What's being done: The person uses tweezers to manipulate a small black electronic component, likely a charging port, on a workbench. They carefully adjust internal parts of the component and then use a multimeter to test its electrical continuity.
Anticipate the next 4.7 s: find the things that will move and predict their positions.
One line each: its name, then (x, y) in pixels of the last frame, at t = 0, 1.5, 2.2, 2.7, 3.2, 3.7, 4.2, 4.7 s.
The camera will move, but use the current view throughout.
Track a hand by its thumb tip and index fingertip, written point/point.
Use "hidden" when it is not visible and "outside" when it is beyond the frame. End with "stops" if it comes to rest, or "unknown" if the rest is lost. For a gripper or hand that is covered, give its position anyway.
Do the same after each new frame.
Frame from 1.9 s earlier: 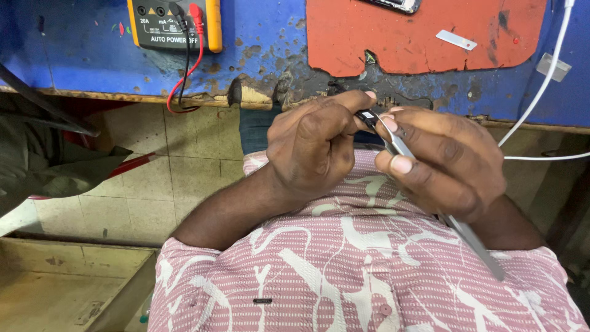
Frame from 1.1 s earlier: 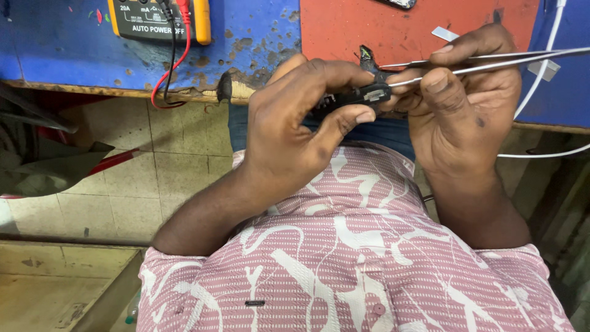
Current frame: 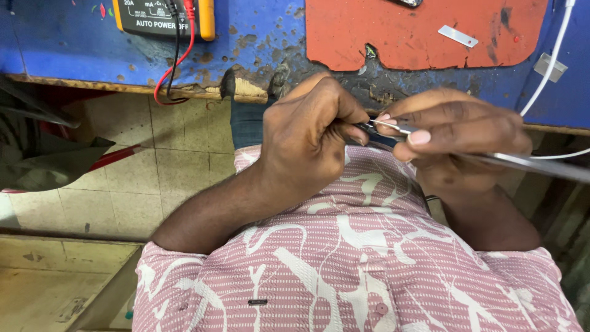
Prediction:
small black phone speaker module: (376, 136) (363, 100) (364, 98) (370, 112) (370, 124) (365, 132) (366, 145) (367, 147)
metal tweezers: (484, 155) (498, 97) (511, 95) (492, 139) (469, 194) (481, 163) (477, 183) (459, 215)
left hand: (349, 111)/(349, 121) (383, 119)/(369, 72) (361, 103)/(352, 85) (365, 116)/(341, 115) (353, 119)/(335, 130) (360, 129)/(336, 129) (358, 135)/(341, 139) (346, 127)/(344, 135)
right hand: (403, 155)/(424, 139) (433, 115)/(445, 94) (461, 100)/(485, 73) (419, 137)/(439, 116) (392, 167)/(428, 158) (403, 173)/(422, 149) (386, 173)/(418, 157) (373, 184)/(406, 177)

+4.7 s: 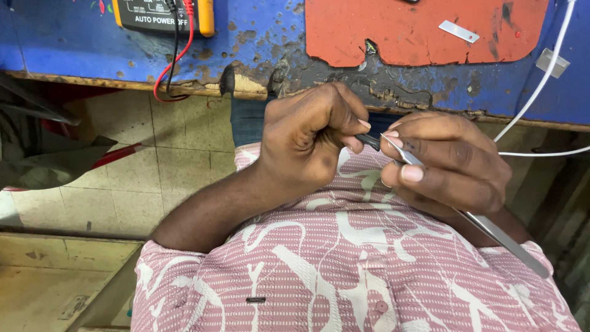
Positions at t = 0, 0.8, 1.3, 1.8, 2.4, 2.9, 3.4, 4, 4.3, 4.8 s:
small black phone speaker module: (370, 141) (375, 139) (371, 118) (372, 130) (371, 138) (366, 136) (362, 110) (371, 96) (370, 100) (362, 110)
metal tweezers: (464, 209) (482, 202) (456, 116) (429, 134) (421, 138) (422, 137) (423, 113) (445, 90) (441, 94) (420, 111)
left hand: (348, 122)/(347, 129) (375, 125)/(351, 129) (360, 121)/(355, 110) (352, 110)/(349, 114) (362, 125)/(346, 132) (353, 112)/(339, 124) (360, 116)/(345, 103) (373, 125)/(357, 92) (362, 108)/(355, 95) (349, 102)/(350, 99)
right hand: (376, 179)/(410, 171) (388, 177)/(409, 158) (412, 109)/(434, 105) (381, 134)/(419, 135) (374, 139)/(401, 143) (376, 140)/(401, 142) (392, 113)/(413, 96) (403, 83)/(432, 58) (398, 89)/(429, 64) (388, 112)/(419, 90)

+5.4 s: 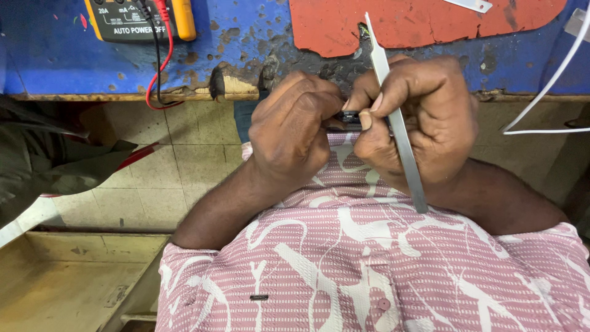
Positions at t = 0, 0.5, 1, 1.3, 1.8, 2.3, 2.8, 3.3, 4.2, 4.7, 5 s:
small black phone speaker module: (348, 117) (344, 97) (325, 95) (333, 97) (333, 121) (331, 124) (327, 118) (348, 101) (349, 97) (328, 69) (338, 43)
metal tweezers: (395, 115) (436, 95) (514, 48) (508, 62) (524, 125) (526, 86) (526, 81) (465, 112) (504, 61) hidden hidden
small silver cutter blade: (470, 4) (470, 4) (470, 4) (470, 4) (470, 4) (470, 4) (470, 4) (470, 4) (470, 4) (470, 4) (457, 7)
left hand: (321, 104)/(332, 103) (356, 109)/(346, 94) (337, 109)/(336, 98) (343, 111)/(341, 100) (332, 124)/(354, 108) (344, 110)/(348, 103) (342, 118)/(342, 102) (361, 115)/(354, 112) (355, 110)/(350, 112) (332, 93)/(322, 27) (309, 58)/(318, 41)
right hand: (358, 122)/(385, 93) (406, 91)/(430, 66) (506, 76)/(491, 26) (523, 87)/(485, 50) (477, 114)/(453, 112) (490, 78)/(473, 80) (487, 73)/(474, 76) (403, 88)/(406, 66) (424, 64)/(441, 33) (539, 7)/outside (490, 38)/(492, 32)

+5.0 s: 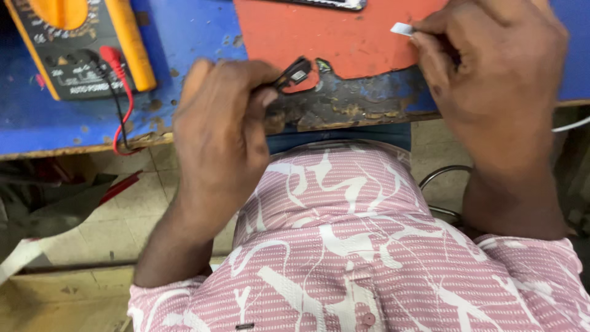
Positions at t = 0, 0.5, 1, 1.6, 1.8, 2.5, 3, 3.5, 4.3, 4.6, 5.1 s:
small black phone speaker module: (291, 76) (296, 50) (315, 48) (319, 45) (317, 45) (316, 38) (321, 61) (315, 49) (322, 51) stops
small silver cutter blade: (406, 30) (425, 30) (415, 50) (345, 53) (348, 43) (360, 42) (359, 42) (353, 40) (339, 54) (340, 57) (342, 60)
left hand: (266, 91)/(270, 78) (272, 55)/(273, 39) (291, 61)/(294, 40) (294, 60)/(298, 33) (307, 69)/(300, 31) (290, 55)/(293, 33) (293, 67)/(302, 52) (305, 63)/(300, 32) (303, 59)/(299, 46) (301, 59)/(300, 48) (302, 63)/(301, 52)
right hand: (445, 53)/(447, 48) (439, 58)/(442, 54) (427, 75)/(421, 58) (358, 60)/(362, 53) (367, 58)/(370, 45) (372, 56)/(380, 42) (372, 53)/(381, 42) (377, 50)/(373, 36) (360, 58)/(355, 44) (361, 63)/(360, 53) (366, 63)/(362, 53)

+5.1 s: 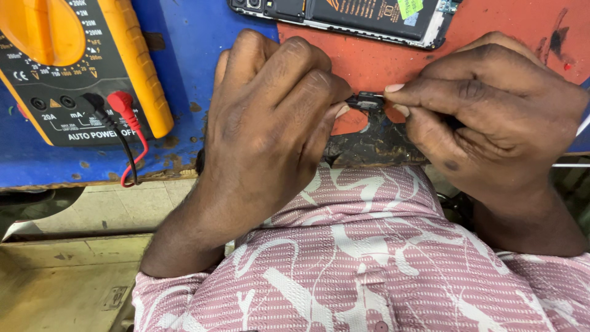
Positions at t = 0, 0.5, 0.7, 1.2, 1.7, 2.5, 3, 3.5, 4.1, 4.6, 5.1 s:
small black phone speaker module: (364, 101) (365, 100) (367, 100) (366, 105) (359, 105) (361, 98) (364, 95) (359, 92) (359, 90) (358, 91) (357, 94)
metal tweezers: hidden hidden hidden hidden hidden (508, 127) (468, 173) (463, 175) (456, 172) (460, 161) (478, 155)
small silver cutter blade: (379, 95) (380, 95) (386, 94) (431, 88) (441, 92) stops
left hand: (335, 107)/(337, 101) (335, 107)/(337, 98) (339, 107)/(339, 99) (344, 109)/(340, 97) (337, 116)/(338, 94) (338, 109)/(331, 96) (327, 102)/(337, 88) (324, 100)/(336, 83) (319, 102)/(337, 83) (317, 106)/(337, 85) (319, 112)/(334, 89)
right hand: (407, 99)/(405, 93) (399, 96)/(400, 89) (421, 95)/(411, 89) (452, 85)/(448, 80) (518, 74)/(537, 61) (470, 140)/(489, 132) (422, 152)/(421, 118) (397, 144)/(436, 152) (400, 154)/(413, 135) (392, 147)/(397, 137) (405, 157)/(389, 135)

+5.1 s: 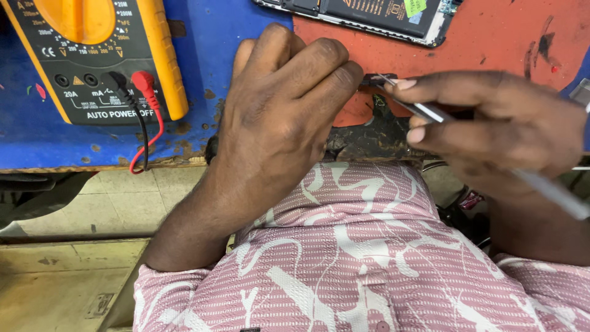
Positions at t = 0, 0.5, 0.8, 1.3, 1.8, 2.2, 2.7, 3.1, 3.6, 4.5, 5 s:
small black phone speaker module: (376, 80) (374, 85) (375, 85) (375, 85) (375, 93) (376, 93) (370, 106) (374, 102) (374, 107) (372, 103) (372, 101)
metal tweezers: (484, 146) (405, 164) (397, 164) (472, 152) (493, 78) (496, 69) (491, 93) (490, 116) (489, 109) (492, 90) (489, 79)
left hand: (337, 98)/(355, 74) (340, 102)/(356, 73) (343, 97)/(353, 75) (345, 92)/(356, 77) (350, 88)/(345, 81) (355, 96)/(358, 79) (348, 97)/(354, 92) (354, 98)/(362, 86) (351, 108)/(355, 101) (347, 97)/(342, 94) (346, 98)/(343, 93)
right hand: (412, 149)/(398, 126) (377, 148)/(386, 154) (370, 141)/(383, 146) (408, 147)/(398, 134) (448, 79)/(454, 83) (436, 73)/(453, 72) (430, 96)/(442, 91) (425, 105)/(448, 99) (426, 108)/(443, 100) (439, 92)/(451, 92) (450, 83)/(460, 83)

